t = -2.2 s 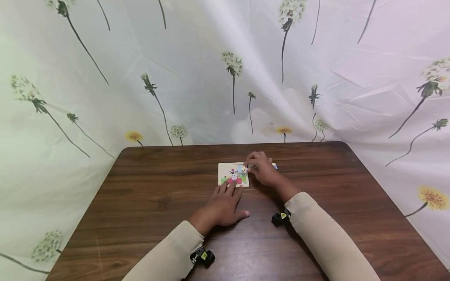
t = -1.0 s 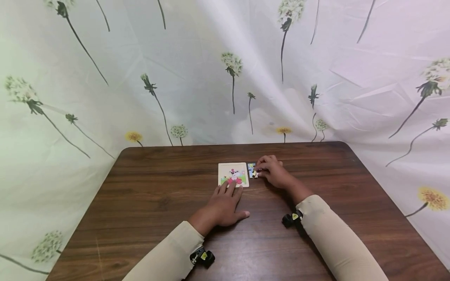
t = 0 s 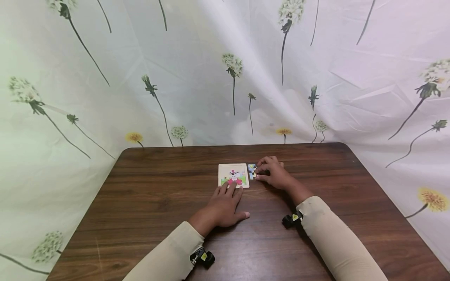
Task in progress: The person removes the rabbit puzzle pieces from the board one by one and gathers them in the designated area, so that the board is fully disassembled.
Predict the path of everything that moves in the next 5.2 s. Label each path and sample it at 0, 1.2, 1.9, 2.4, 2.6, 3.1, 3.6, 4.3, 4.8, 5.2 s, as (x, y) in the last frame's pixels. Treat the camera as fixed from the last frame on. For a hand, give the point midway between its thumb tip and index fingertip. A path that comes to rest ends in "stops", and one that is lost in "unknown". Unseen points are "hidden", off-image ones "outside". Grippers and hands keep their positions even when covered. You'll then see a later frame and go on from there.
white rabbit-face puzzle piece: (234, 175) (234, 175) (234, 175) (234, 175) (234, 174) (233, 174) (233, 174) (236, 173) (244, 172) (253, 172)
right hand: (246, 176) (227, 172) (226, 175) (226, 174) (226, 174) (226, 174) (224, 174) (229, 172) (239, 173) (246, 174)

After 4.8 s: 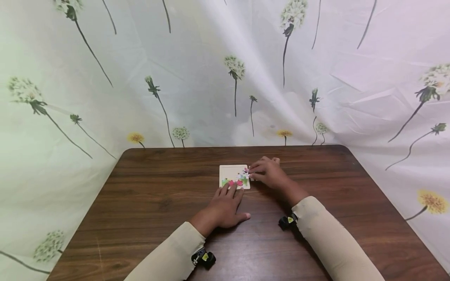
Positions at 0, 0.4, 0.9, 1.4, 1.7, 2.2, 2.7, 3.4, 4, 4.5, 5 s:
white rabbit-face puzzle piece: (245, 173) (254, 173) (262, 174) (263, 175) (265, 177) (265, 177) (265, 177) (265, 177) (263, 177) hidden hidden
right hand: (240, 174) (247, 175) (256, 176) (257, 177) (258, 178) (259, 179) (258, 179) (258, 179) (254, 176) (243, 175) (235, 175)

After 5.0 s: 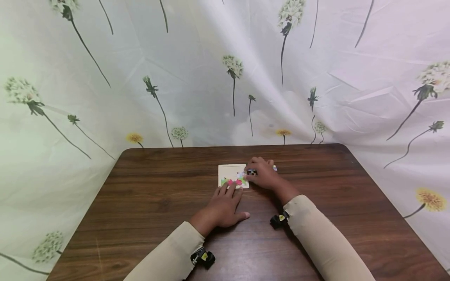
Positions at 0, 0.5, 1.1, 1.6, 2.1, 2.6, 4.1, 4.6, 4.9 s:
pale blue and lavender puzzle piece: (241, 176) (241, 176) (240, 175) (240, 174) (240, 174) (245, 172) (274, 175) stops
right hand: (234, 175) (233, 175) (234, 175) (233, 174) (232, 174) (238, 171) (267, 175) stops

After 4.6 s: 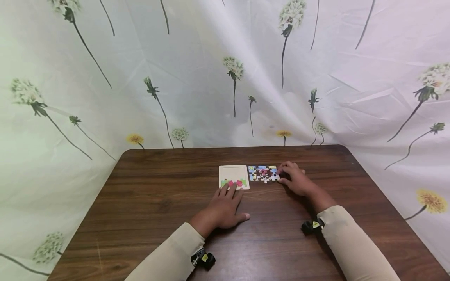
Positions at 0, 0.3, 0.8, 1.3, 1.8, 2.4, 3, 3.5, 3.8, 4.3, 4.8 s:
right hand: (268, 177) (268, 178) (268, 177) (266, 175) (259, 173) (247, 174) (233, 176) (222, 179) (220, 180) stops

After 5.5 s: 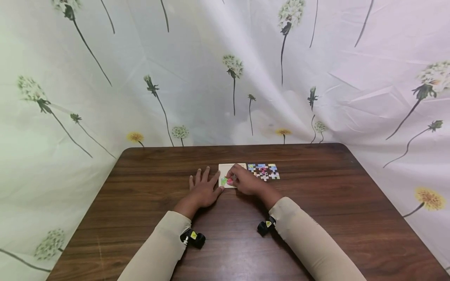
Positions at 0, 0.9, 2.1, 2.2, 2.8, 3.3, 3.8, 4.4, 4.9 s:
green corner puzzle piece: (224, 181) (224, 181) (224, 180) (223, 180) (236, 176) (245, 178) (252, 179) (253, 183) (254, 185)
right hand: (220, 180) (220, 181) (217, 180) (218, 180) (229, 176) (239, 178) (245, 180) (247, 184) (247, 186)

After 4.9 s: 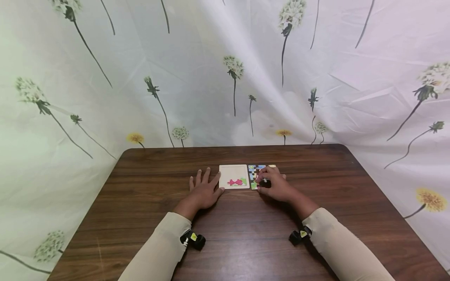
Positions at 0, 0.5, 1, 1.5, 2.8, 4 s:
right hand: (248, 187) (249, 187) (249, 187) (246, 183) (225, 183) (226, 183)

